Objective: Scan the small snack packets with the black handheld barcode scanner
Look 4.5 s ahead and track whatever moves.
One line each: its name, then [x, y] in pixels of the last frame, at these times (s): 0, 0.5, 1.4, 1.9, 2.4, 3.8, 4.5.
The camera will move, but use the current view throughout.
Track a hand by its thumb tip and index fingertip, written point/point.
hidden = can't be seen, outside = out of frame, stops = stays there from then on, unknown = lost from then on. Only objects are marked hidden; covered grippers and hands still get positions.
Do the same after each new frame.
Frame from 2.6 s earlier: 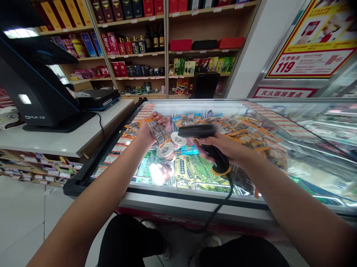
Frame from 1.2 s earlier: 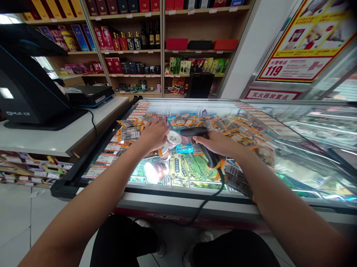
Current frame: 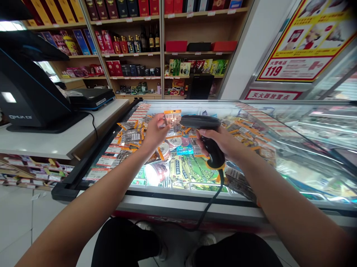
orange-edged snack packet: hidden hidden [168, 141] [167, 142] [155, 140] hidden hidden
orange-edged snack packet: hidden hidden hidden hidden hidden [200, 146] [170, 131]
left hand: [172, 125]/[171, 118] [155, 133]/[158, 128] [168, 123]/[170, 124] [168, 124]/[169, 123] [156, 130]/[158, 126] [199, 154]/[202, 148] [174, 129]/[170, 122]
right hand: [197, 132]/[200, 139] [195, 136]/[203, 145] [195, 139]/[199, 143] [193, 142]/[201, 147] [200, 139]/[213, 149] [202, 126]/[202, 134] [197, 136]/[204, 139]

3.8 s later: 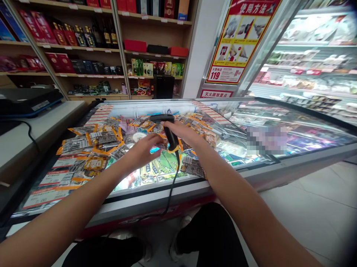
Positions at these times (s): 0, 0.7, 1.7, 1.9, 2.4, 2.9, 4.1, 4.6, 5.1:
black handheld barcode scanner: [168, 131] [165, 132] [192, 111] [200, 105] [201, 103] [185, 109] [174, 118] [180, 116] [174, 120]
orange-edged snack packet: [161, 141] [133, 131] hidden hidden hidden hidden hidden hidden hidden
orange-edged snack packet: [106, 161] [106, 161] [106, 161] [124, 154] hidden hidden hidden hidden hidden
orange-edged snack packet: hidden hidden hidden hidden hidden [141, 119] [118, 118] hidden hidden
left hand: [161, 148]/[163, 142] [137, 129]/[132, 122] [135, 141]/[135, 132] [137, 157]/[143, 146] [146, 132]/[145, 122] [140, 124]/[136, 119] [119, 121]/[111, 114] [140, 133]/[147, 120] [133, 112]/[135, 111]
right hand: [161, 123]/[163, 130] [154, 132]/[162, 134] [195, 97]/[192, 104] [206, 96]/[202, 97] [209, 94]/[203, 94] [187, 99]/[177, 101] [169, 112]/[167, 117] [177, 107]/[175, 113] [170, 114]/[167, 119]

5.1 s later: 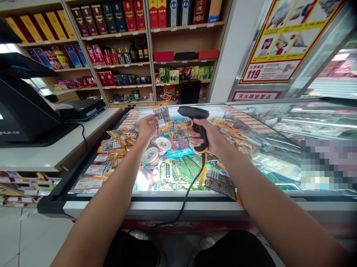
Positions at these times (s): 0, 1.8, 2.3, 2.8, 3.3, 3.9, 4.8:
black handheld barcode scanner: [198, 128] [195, 128] [188, 133] [189, 133] [203, 123] [202, 123] [200, 124]
orange-edged snack packet: hidden [176, 135] [162, 120] [161, 120] hidden hidden hidden
left hand: [157, 118]/[159, 118] [176, 141]/[174, 134] [171, 127]/[168, 123] [169, 126]/[165, 123] [158, 134]/[157, 124] [175, 134]/[172, 131] [179, 135]/[173, 135]
right hand: [193, 121]/[190, 126] [188, 125]/[186, 128] [181, 134]/[189, 140] [181, 134]/[189, 140] [199, 115]/[198, 121] stops

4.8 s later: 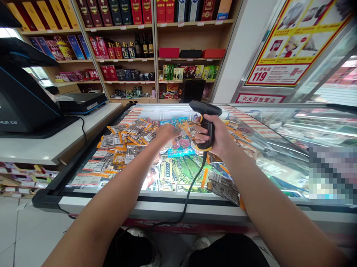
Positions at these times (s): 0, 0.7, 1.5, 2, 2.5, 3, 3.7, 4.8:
black handheld barcode scanner: [206, 124] [198, 134] [202, 133] [205, 126] [205, 129] [202, 137] [205, 128] [205, 128]
orange-edged snack packet: [181, 130] [165, 117] hidden hidden hidden hidden hidden hidden
orange-edged snack packet: hidden hidden [190, 133] [182, 125] [175, 117] hidden hidden hidden
orange-edged snack packet: hidden hidden hidden hidden hidden hidden [186, 130] [162, 133]
left hand: [181, 134]/[175, 134] [165, 114]/[165, 114] [190, 134]/[190, 131] unknown
right hand: [203, 116]/[200, 121] [188, 129]/[194, 136] [196, 123]/[196, 134] [198, 119]/[196, 127] [198, 120]/[198, 131] [195, 129]/[201, 139] [200, 119]/[196, 127] [199, 117]/[197, 127]

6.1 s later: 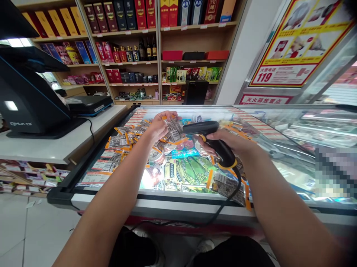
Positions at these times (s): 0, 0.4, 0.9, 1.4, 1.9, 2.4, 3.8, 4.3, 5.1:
black handheld barcode scanner: [212, 141] [211, 139] [212, 137] [218, 125] [215, 127] [212, 132] [225, 120] [232, 118] [214, 131]
orange-edged snack packet: hidden hidden hidden hidden [195, 132] [178, 119] hidden hidden hidden
orange-edged snack packet: hidden hidden hidden hidden hidden hidden hidden [195, 122] [181, 121]
left hand: [177, 118]/[167, 120] [178, 121]/[170, 121] [175, 122]/[171, 120] [172, 128]/[174, 125] [192, 141]/[190, 132] [185, 124]/[179, 121] unknown
right hand: [207, 137]/[205, 146] [204, 135]/[202, 145] [205, 131]/[204, 140] [214, 117]/[211, 122] [210, 119]/[206, 124] [206, 123]/[205, 132] [227, 110]/[220, 109] [233, 108]/[224, 110] [204, 129]/[210, 135]

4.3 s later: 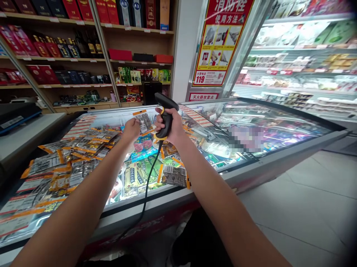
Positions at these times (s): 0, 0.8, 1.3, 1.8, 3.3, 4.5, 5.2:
black handheld barcode scanner: [166, 116] [152, 129] [178, 109] [210, 108] [154, 135] [175, 119] [163, 131]
orange-edged snack packet: [144, 122] [129, 123] [137, 128] hidden hidden hidden hidden
orange-edged snack packet: [174, 176] [174, 176] [174, 176] [174, 176] [126, 125] hidden hidden
left hand: [138, 119]/[142, 123] [124, 122]/[129, 125] [132, 128]/[137, 126] [126, 139]/[127, 137] [127, 123]/[127, 125] [159, 145]/[167, 140] [130, 124]/[132, 125]
right hand: [164, 107]/[159, 109] [143, 129]/[151, 133] [181, 102]/[180, 104] [212, 106]/[213, 112] [148, 136]/[153, 137] [171, 112]/[174, 114] [156, 130]/[161, 132]

